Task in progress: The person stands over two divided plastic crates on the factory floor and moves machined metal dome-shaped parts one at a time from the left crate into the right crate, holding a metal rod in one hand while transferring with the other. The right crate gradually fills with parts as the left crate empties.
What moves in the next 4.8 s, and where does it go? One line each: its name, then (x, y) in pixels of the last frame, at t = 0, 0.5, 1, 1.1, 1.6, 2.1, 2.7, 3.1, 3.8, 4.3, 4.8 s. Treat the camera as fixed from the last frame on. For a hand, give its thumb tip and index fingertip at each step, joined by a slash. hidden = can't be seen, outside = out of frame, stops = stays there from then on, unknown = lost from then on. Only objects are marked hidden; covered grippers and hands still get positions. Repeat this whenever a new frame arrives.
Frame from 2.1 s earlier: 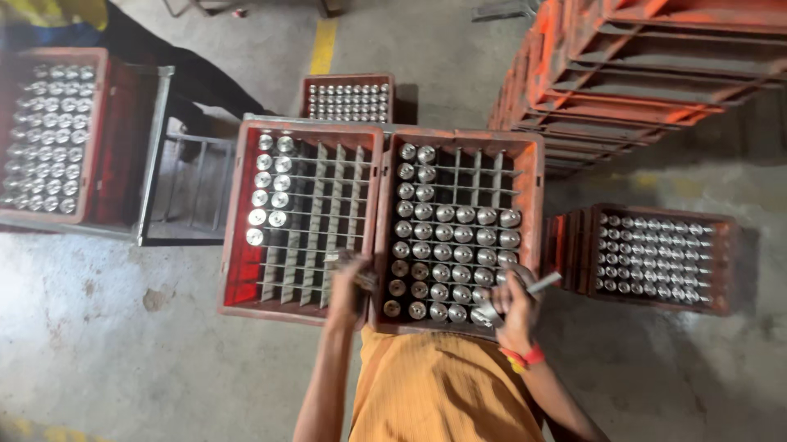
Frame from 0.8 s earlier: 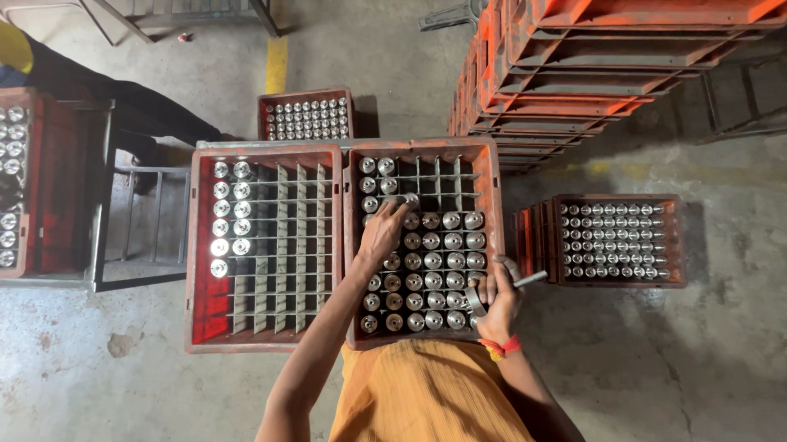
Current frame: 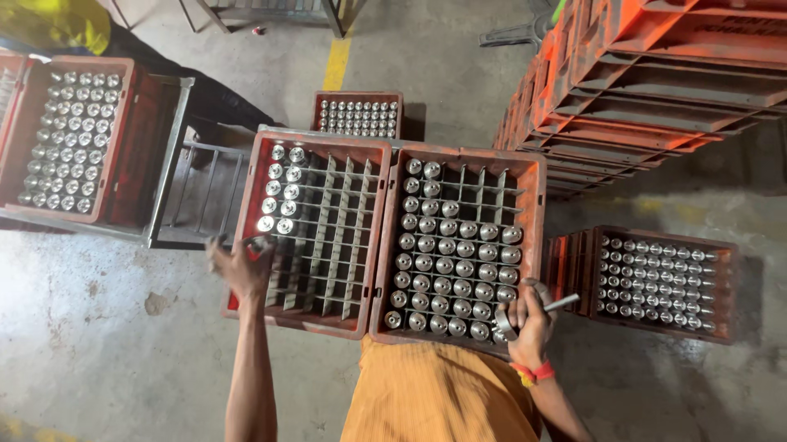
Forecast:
metal gauge tool with rod handle: (531, 313) (498, 301) (498, 316) (498, 316) (514, 316) (538, 316) (543, 327) (523, 316) (502, 319) (500, 332) (538, 322)
domed metal part: (256, 248) (412, 291) (452, 328) (454, 328) (458, 324) (462, 214) (470, 211) stops
domed metal part: (284, 226) (284, 226) (284, 226) (284, 226) (284, 226) (284, 226) (284, 226) (283, 227) (451, 338) (458, 336) (483, 325)
left hand: (273, 246)/(251, 242) (422, 299)/(420, 289) (462, 349)/(458, 327) (461, 350)/(458, 329) (460, 342)/(465, 317) (455, 229)/(472, 202) (303, 236)/(274, 221) (298, 225)/(276, 213) (463, 357)/(456, 331) (463, 358)/(459, 334) (488, 348)/(485, 321)
right hand: (530, 291)/(525, 284) (495, 276)/(489, 270) (496, 289)/(487, 286) (497, 290)/(487, 288) (519, 289)/(512, 284) (540, 290)/(534, 282) (547, 300)/(540, 293) (521, 291)/(514, 286) (502, 293)/(493, 289) (501, 304)/(493, 299) (546, 295)/(540, 287)

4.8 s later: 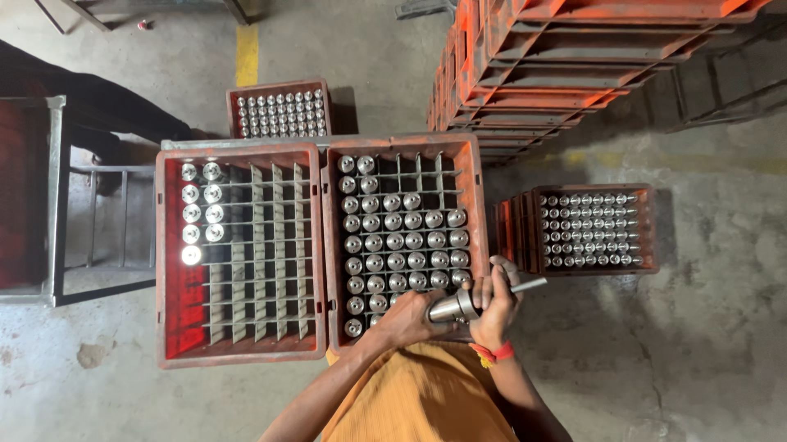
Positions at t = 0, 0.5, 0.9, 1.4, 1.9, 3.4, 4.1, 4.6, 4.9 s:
metal gauge tool with rod handle: (494, 296) (608, 291) (530, 292) (518, 291) (509, 311) (516, 293) (514, 298) (500, 306) (465, 285)
domed metal part: (444, 309) (419, 214) (434, 199) stops
domed metal part: (191, 255) (191, 255) (191, 255) (194, 253) (186, 309) (448, 200) (454, 198) stops
domed metal part: (214, 232) (214, 232) (214, 232) (214, 232) (214, 232) (214, 232) (216, 230) (205, 276) (382, 290)
left hand: (452, 329)/(445, 303) (427, 233)/(416, 198) (414, 229)/(418, 217) (212, 247)/(173, 240) (203, 302)/(178, 292) (452, 214)/(445, 182) (233, 226)/(204, 213) (239, 269)/(200, 259) (396, 293)/(392, 280)
right hand: (497, 268)/(491, 262) (628, 271)/(629, 256) (538, 266)/(534, 260) (522, 266)/(516, 262) (506, 287)/(500, 280) (522, 266)/(515, 260) (516, 272)/(510, 266) (499, 281)/(491, 274) (463, 261)/(456, 256)

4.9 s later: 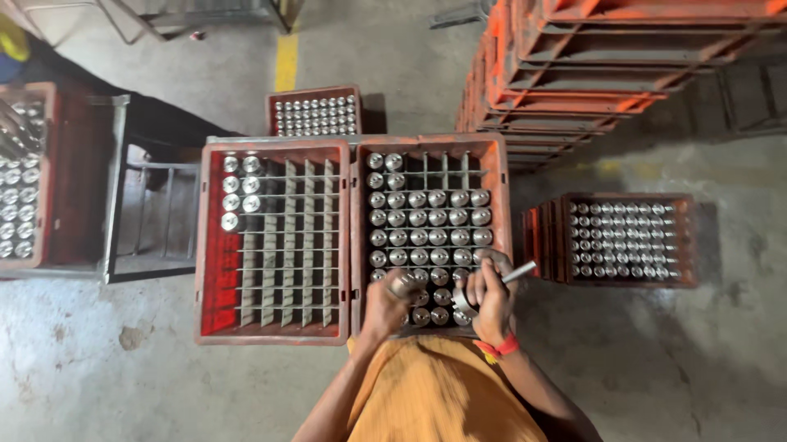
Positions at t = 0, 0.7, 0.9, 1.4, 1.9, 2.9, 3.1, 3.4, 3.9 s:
metal gauge tool with rod handle: (488, 286) (482, 284) (536, 273) (511, 284) (525, 292) (484, 296) (479, 300) (519, 274) (527, 288)
domed metal part: (405, 286) (442, 308) (412, 243) (416, 181) stops
domed metal part: (230, 222) (230, 222) (230, 222) (230, 222) (229, 222) (438, 317) (440, 318) (432, 289) (414, 162)
left hand: (418, 292)/(414, 279) (453, 332)/(447, 310) (421, 251)/(409, 231) (373, 210)/(379, 189) (242, 212)/(218, 204) (452, 328)/(448, 306) (453, 344)/(442, 313) (452, 304)/(443, 276) (407, 183)/(410, 166)
right hand: (487, 262)/(480, 257) (481, 260)/(472, 256) (538, 247)/(533, 241) (509, 260)/(504, 257) (527, 266)/(521, 260) (481, 268)/(474, 264) (472, 275)/(461, 276) (521, 251)/(513, 245) (530, 262)/(526, 256)

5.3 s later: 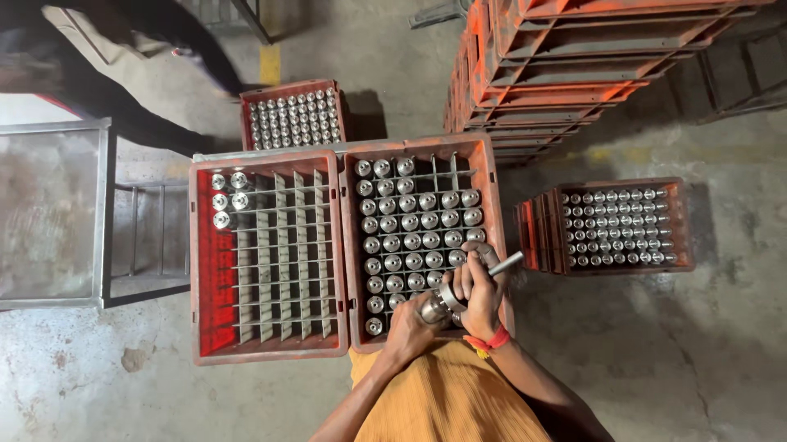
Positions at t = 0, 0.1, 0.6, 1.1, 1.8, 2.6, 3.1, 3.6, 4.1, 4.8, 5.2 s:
metal gauge tool with rod handle: (478, 281) (477, 283) (499, 276) (514, 281) (524, 285) (474, 282) (468, 302) (526, 282) (503, 292) stops
domed metal part: (433, 311) (434, 311) (428, 295) (425, 185) stops
domed metal part: (221, 220) (221, 220) (221, 220) (221, 220) (221, 223) (417, 306) (430, 317) (405, 237) (420, 162) stops
domed metal part: (240, 201) (240, 201) (240, 201) (240, 201) (240, 201) (240, 201) (240, 201) (240, 201) (240, 201) (239, 204) (290, 265)
left hand: (446, 321)/(441, 302) (448, 322)/(443, 305) (445, 306)/(437, 284) (417, 205)/(433, 177) (230, 213)/(210, 201) (433, 314)/(429, 302) (435, 331)/(438, 302) (391, 243)/(400, 229) (410, 193)/(424, 171) (254, 206)/(238, 201) (320, 266)/(310, 260)
right hand: (472, 254)/(466, 252) (473, 257)/(465, 255) (500, 250)/(493, 245) (516, 257)/(509, 250) (526, 260)/(519, 255) (469, 256)/(462, 254) (463, 278)/(452, 277) (532, 256)/(524, 252) (503, 269)/(498, 266) (510, 267)/(502, 262) (498, 269)/(491, 262)

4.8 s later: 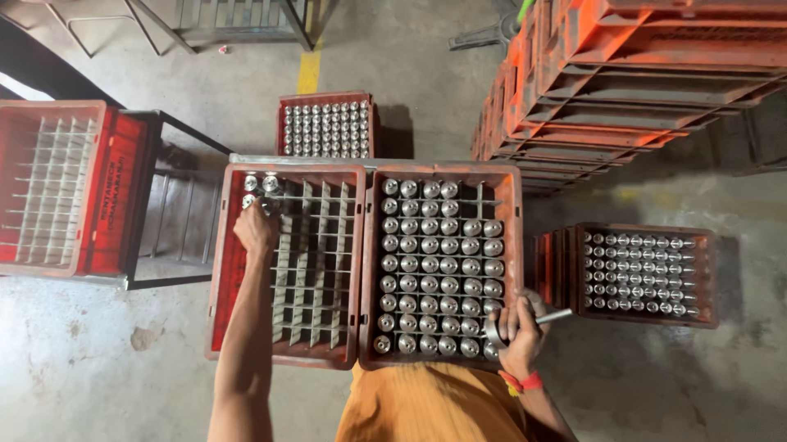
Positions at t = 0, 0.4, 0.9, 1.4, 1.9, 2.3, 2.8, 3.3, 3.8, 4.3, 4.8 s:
metal gauge tool with rod handle: (520, 324) (515, 324) (499, 325) (483, 332) (539, 315) (520, 321) (528, 321) (511, 326) (500, 316) (482, 321) (533, 302)
domed metal part: (267, 205) (310, 273) (440, 338) (443, 347) (456, 218) (472, 209) stops
domed metal part: (271, 183) (271, 183) (271, 183) (271, 183) (271, 183) (271, 183) (271, 189) (270, 190) (343, 262) (440, 344) (431, 300)
left hand: (279, 207)/(265, 201) (336, 275)/(327, 268) (457, 361)/(444, 336) (450, 371)/(448, 345) (459, 237)/(454, 205) (410, 238)/(413, 224) (283, 187)/(253, 173) (287, 182)/(265, 180) (364, 256)/(359, 259) (450, 366)/(442, 349) (445, 313)/(437, 287)
right hand: (525, 301)/(518, 295) (513, 301)/(506, 294) (498, 295)/(490, 291) (482, 309)/(471, 307) (546, 287)/(540, 281) (521, 296)/(517, 290) (531, 296)/(524, 290) (511, 301)/(505, 296) (497, 290)/(490, 283) (480, 293)/(472, 291) (539, 275)/(534, 270)

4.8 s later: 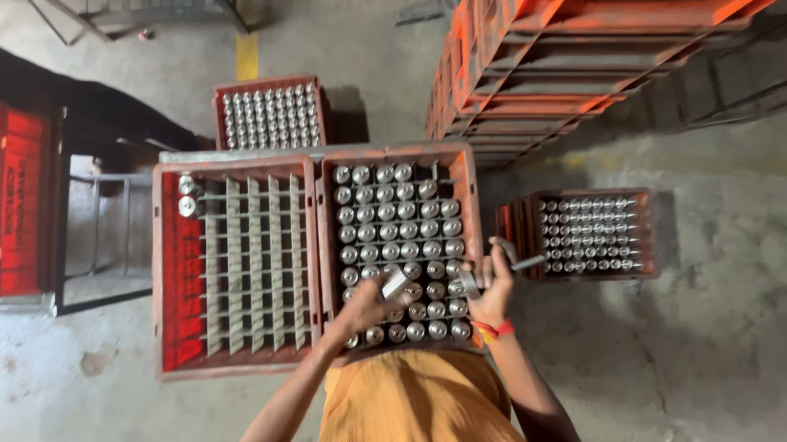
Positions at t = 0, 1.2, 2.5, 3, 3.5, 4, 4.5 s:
metal gauge tool with rod handle: (496, 275) (493, 297) (462, 295) (488, 294) (494, 301) (493, 303) (462, 286)
domed metal part: (395, 286) (426, 171) stops
domed metal part: (187, 206) (185, 210) (418, 320) (444, 196) (450, 191) stops
domed metal part: (186, 184) (186, 184) (186, 184) (186, 184) (186, 184) (172, 191) (397, 293)
left hand: (412, 296)/(402, 271) (207, 202)/(187, 196) (431, 340)/(423, 315) (438, 219)/(446, 185) (216, 210)/(175, 190) (205, 187)/(160, 197) (414, 302)/(414, 291)
right hand: (499, 248)/(493, 244) (490, 272)/(485, 269) (461, 267)/(454, 264) (494, 268)/(489, 263) (491, 274)/(488, 271) (491, 278)/(486, 272) (459, 259)/(451, 256)

